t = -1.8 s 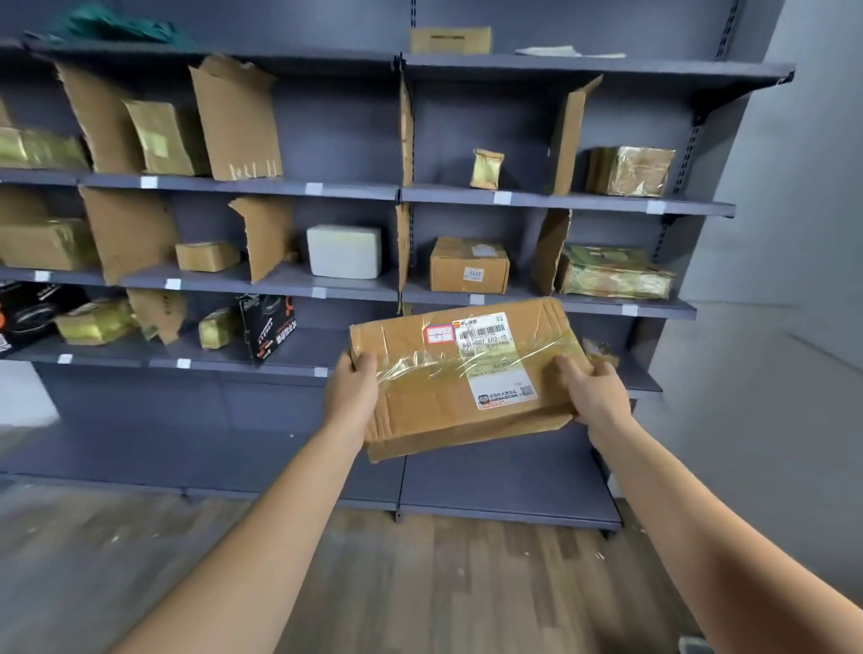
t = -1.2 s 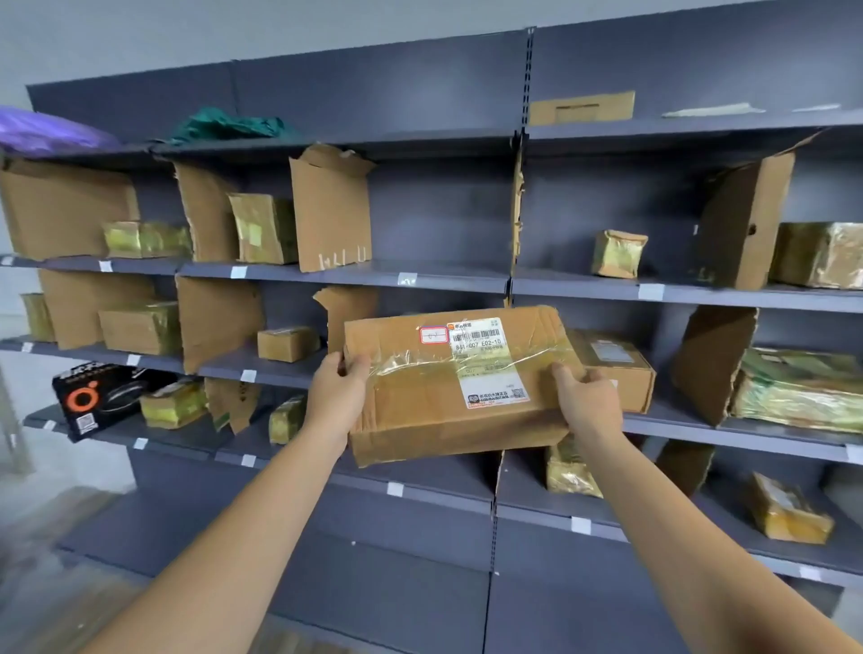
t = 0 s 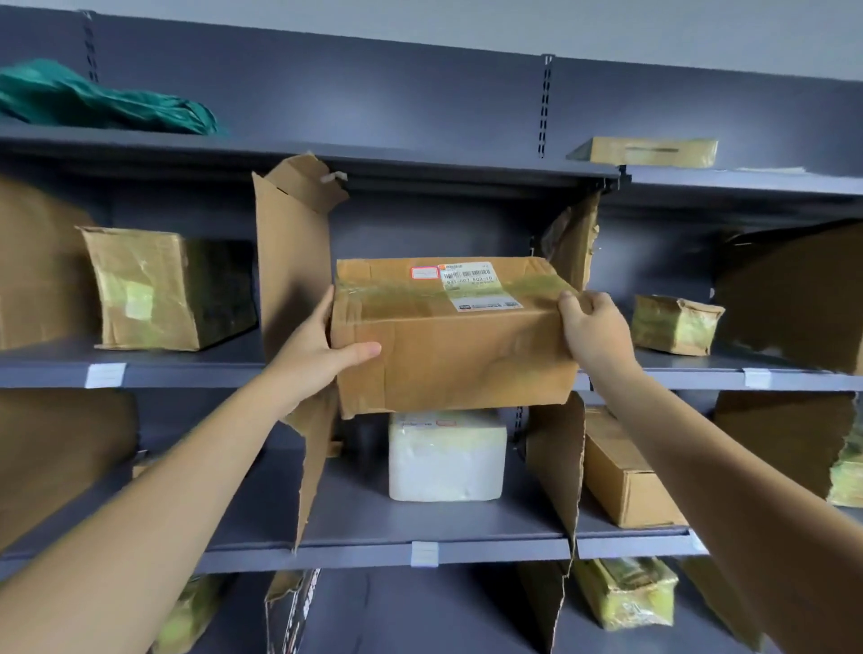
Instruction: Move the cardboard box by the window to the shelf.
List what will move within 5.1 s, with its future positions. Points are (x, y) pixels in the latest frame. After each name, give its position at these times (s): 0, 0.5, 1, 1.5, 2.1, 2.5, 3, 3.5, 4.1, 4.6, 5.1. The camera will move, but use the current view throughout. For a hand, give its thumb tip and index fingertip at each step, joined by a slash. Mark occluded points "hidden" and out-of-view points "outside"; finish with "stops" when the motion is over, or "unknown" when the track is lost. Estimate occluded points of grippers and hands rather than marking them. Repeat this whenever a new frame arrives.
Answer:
large brown cardboard box with white label: (456, 334) (445, 316) (438, 309) (431, 307) (455, 309) stops
left hand: (382, 343)/(362, 283) (377, 286)/(352, 252) (378, 282)/(361, 261) (366, 280)/(335, 256) (647, 360)/(652, 343) unknown
right hand: (568, 288)/(584, 290) (521, 270)/(547, 274) (501, 270)/(523, 284) (501, 282)/(530, 283) (746, 358)/(721, 361) unknown

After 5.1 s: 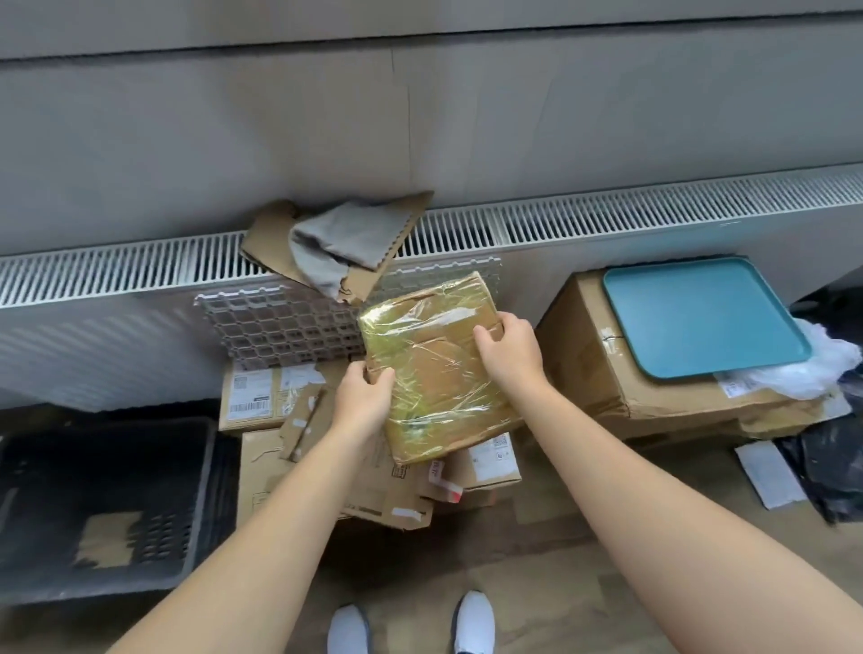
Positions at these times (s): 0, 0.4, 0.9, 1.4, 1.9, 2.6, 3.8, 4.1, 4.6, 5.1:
cardboard box wrapped in yellow tape: (438, 368) (352, 330) (147, 253) outside outside outside hidden hidden hidden hidden
left hand: (387, 365)/(372, 360) (260, 345)/(259, 348) outside/(21, 305) outside outside unknown
right hand: (478, 324)/(486, 320) (422, 228)/(396, 248) (180, 135)/(250, 194) outside outside unknown

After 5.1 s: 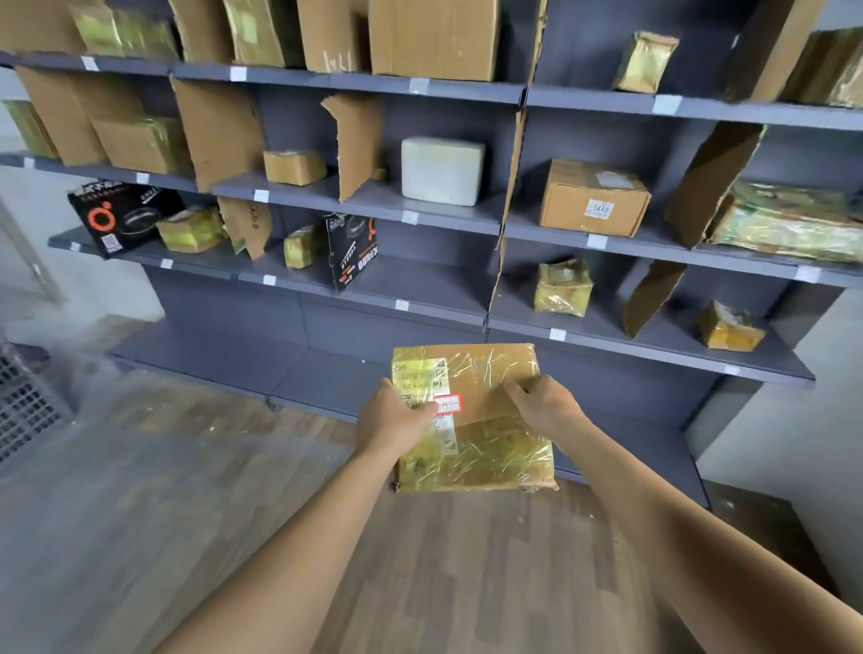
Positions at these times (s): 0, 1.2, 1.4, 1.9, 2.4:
cardboard box wrapped in yellow tape: (472, 417) (385, 280) (390, 277) (407, 271) (412, 262)
left hand: (434, 401)/(393, 389) (365, 272)/(362, 266) (369, 275)/(367, 262) (389, 278)/(389, 260) (390, 261)/(392, 254)
right hand: (509, 379)/(520, 411) (408, 278)/(416, 290) (415, 277)/(425, 284) (418, 273)/(432, 271) (431, 270)/(441, 267)

